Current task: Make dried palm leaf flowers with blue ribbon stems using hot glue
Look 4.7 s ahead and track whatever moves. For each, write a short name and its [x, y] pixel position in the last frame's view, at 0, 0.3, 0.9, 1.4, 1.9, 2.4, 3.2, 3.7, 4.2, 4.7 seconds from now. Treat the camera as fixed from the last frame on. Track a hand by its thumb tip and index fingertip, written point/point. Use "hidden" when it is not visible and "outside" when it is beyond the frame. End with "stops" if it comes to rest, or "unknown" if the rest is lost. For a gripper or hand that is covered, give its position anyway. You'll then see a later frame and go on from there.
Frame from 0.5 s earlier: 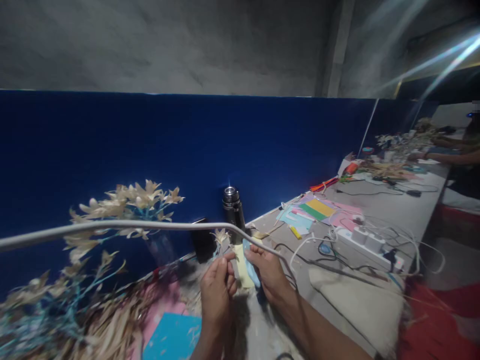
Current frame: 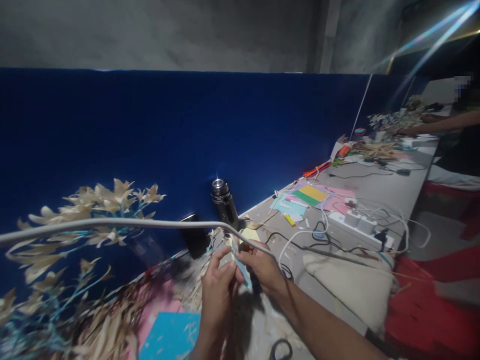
small dried palm leaf flower: [232, 244] [232, 244] [234, 244] [234, 242] [237, 242] [242, 241] [254, 237] [238, 255] [242, 256] [235, 253]
light blue ribbon strip: [241, 266] [240, 269] [236, 259] [239, 259] [237, 253] [235, 254] [243, 267] [237, 266] [241, 270] [237, 285]
left hand: [238, 258]/[230, 249] [239, 256]/[233, 250] [236, 258]/[232, 251] [238, 258]/[234, 249] [238, 258]/[233, 250] [237, 270]/[241, 256] [257, 297]/[255, 315] [239, 266]/[238, 267] [247, 263]/[244, 272] [244, 268]/[241, 276]
right hand: [232, 252]/[236, 254] [232, 255]/[238, 257] [233, 258]/[237, 257] [239, 248]/[243, 251] [240, 249]/[242, 254] [240, 249]/[241, 255] [249, 240]/[254, 250] [237, 258]/[241, 266] [241, 263]/[245, 267] [239, 259]/[243, 266]

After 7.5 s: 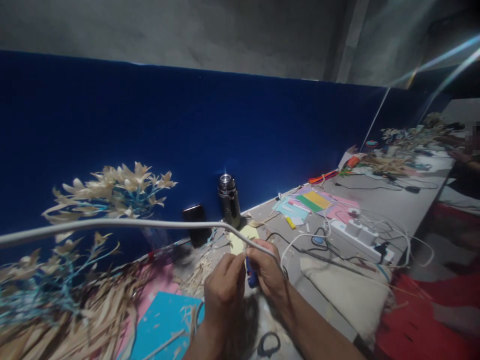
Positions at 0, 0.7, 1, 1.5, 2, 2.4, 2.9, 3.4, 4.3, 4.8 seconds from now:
small dried palm leaf flower: [246, 249] [239, 243] [241, 245] [245, 246] [246, 246] [241, 242] [240, 245] [228, 247] [230, 243] [231, 244]
light blue ribbon strip: [245, 259] [234, 251] [238, 251] [243, 253] [244, 253] [237, 248] [235, 254] [222, 258] [226, 251] [227, 252]
blue hot glue gun: [252, 274] [252, 274] [252, 274] [252, 274] [252, 274] [252, 274] [252, 274] [254, 266] [257, 255] [257, 256]
left hand: [243, 263]/[251, 257] [237, 251]/[234, 259] [239, 252]/[236, 257] [242, 255]/[240, 260] [245, 259]/[251, 260] [239, 251]/[237, 257] [236, 256]/[234, 263] [223, 257]/[219, 268] [225, 250]/[224, 260] [226, 254]/[226, 261]

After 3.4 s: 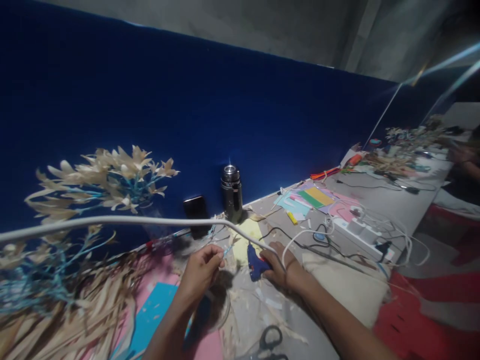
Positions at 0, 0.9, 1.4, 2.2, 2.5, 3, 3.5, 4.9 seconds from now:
small dried palm leaf flower: [233, 241] [234, 236] [235, 238] [234, 239] [235, 239] [235, 239] [228, 235] [257, 249]
light blue ribbon strip: [227, 252] [230, 245] [230, 246] [230, 246] [231, 246] [231, 246] [225, 241] [249, 253]
blue hot glue gun: [263, 261] [262, 248] [262, 250] [260, 250] [259, 249] [260, 255] [258, 259] [251, 265]
left hand: [227, 252]/[223, 263] [229, 244]/[228, 254] [230, 248]/[229, 255] [230, 248]/[230, 255] [229, 248]/[230, 253] [229, 248]/[230, 255] [223, 244]/[226, 249] [245, 256]/[244, 267]

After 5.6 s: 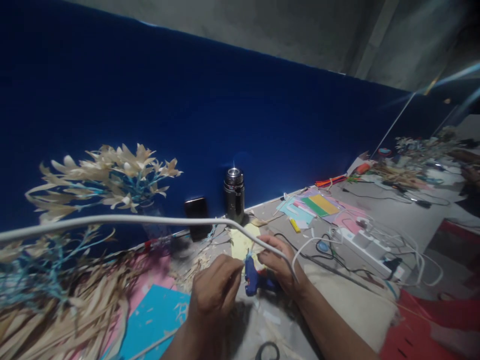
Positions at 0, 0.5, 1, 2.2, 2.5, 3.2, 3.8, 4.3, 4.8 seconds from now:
small dried palm leaf flower: [254, 249] [254, 253] [255, 256] [254, 263] [258, 267] [254, 264] [245, 260] [251, 260] [251, 262]
light blue ribbon strip: [247, 256] [248, 258] [249, 263] [242, 300] [244, 321] [249, 274] [222, 299] [228, 303] [229, 306]
left hand: [238, 271]/[247, 270] [241, 265]/[245, 273] [244, 274]/[253, 274] [253, 277]/[259, 295] [257, 289]/[255, 311] [247, 280]/[247, 296] [239, 265]/[237, 277] [248, 271]/[243, 283] [250, 270]/[245, 286]
right hand: [257, 255]/[256, 245] [250, 258]/[251, 264] [252, 259]/[256, 264] [250, 269]/[252, 275] [253, 279]/[253, 275] [253, 269]/[258, 275] [251, 260]/[249, 268] [246, 271]/[240, 269] unknown

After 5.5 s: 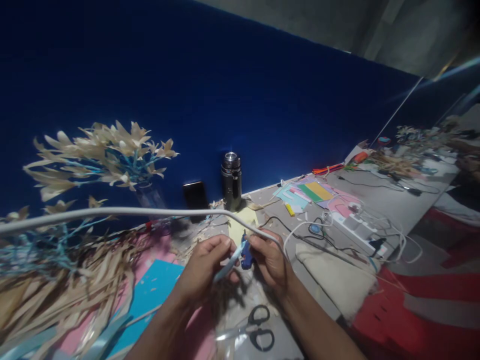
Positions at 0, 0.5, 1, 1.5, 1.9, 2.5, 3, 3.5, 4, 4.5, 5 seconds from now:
small dried palm leaf flower: [248, 236] [252, 242] [250, 247] [256, 246] [257, 246] [253, 246] [252, 247] [256, 246] [251, 240] [247, 238] [233, 239]
light blue ribbon strip: [229, 264] [236, 284] [237, 290] [248, 259] [249, 262] [242, 275] [237, 280] [245, 286] [244, 253] [240, 245] [228, 243]
left hand: [239, 243]/[238, 255] [251, 267]/[250, 275] [253, 278]/[255, 281] [248, 259]/[248, 263] [253, 260]/[250, 269] [251, 264]/[249, 270] [250, 271]/[250, 277] [254, 267]/[255, 271] [242, 253]/[243, 265] [238, 248]/[237, 256] [228, 244]/[231, 248]
right hand: [248, 238]/[254, 245] [249, 248]/[252, 250] [245, 254]/[250, 254] [253, 251]/[254, 252] [253, 253]/[253, 253] [245, 248]/[249, 253] [246, 251]/[249, 254] [255, 252]/[252, 252] [250, 237]/[256, 247] [248, 238]/[248, 245] [250, 240]/[255, 251]

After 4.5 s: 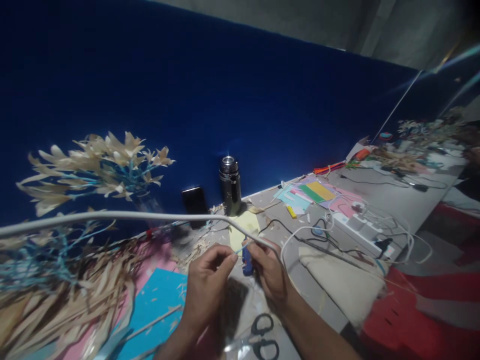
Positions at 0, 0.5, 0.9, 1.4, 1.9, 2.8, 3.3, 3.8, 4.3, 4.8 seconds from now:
small dried palm leaf flower: [246, 244] [232, 246] [235, 252] [227, 273] [233, 266] [235, 266] [235, 267] [232, 266] [228, 264] [233, 265]
light blue ribbon strip: [239, 252] [226, 250] [231, 253] [225, 257] [219, 263] [223, 262] [227, 263] [224, 265] stops
left hand: [237, 255]/[236, 264] [226, 252]/[229, 256] [234, 252]/[231, 256] [223, 268]/[219, 275] [211, 261]/[213, 265] [210, 263]/[216, 262] [222, 263]/[223, 268] [231, 266]/[229, 268] [224, 261]/[223, 266] [219, 263]/[221, 267]
right hand: [247, 244]/[247, 252] [249, 247]/[255, 257] [239, 251]/[237, 261] [238, 257]/[247, 276] [244, 263]/[230, 272] [237, 264]/[235, 269] [234, 265]/[234, 271] [230, 266]/[229, 280] [232, 264]/[233, 275] [235, 265]/[234, 274]

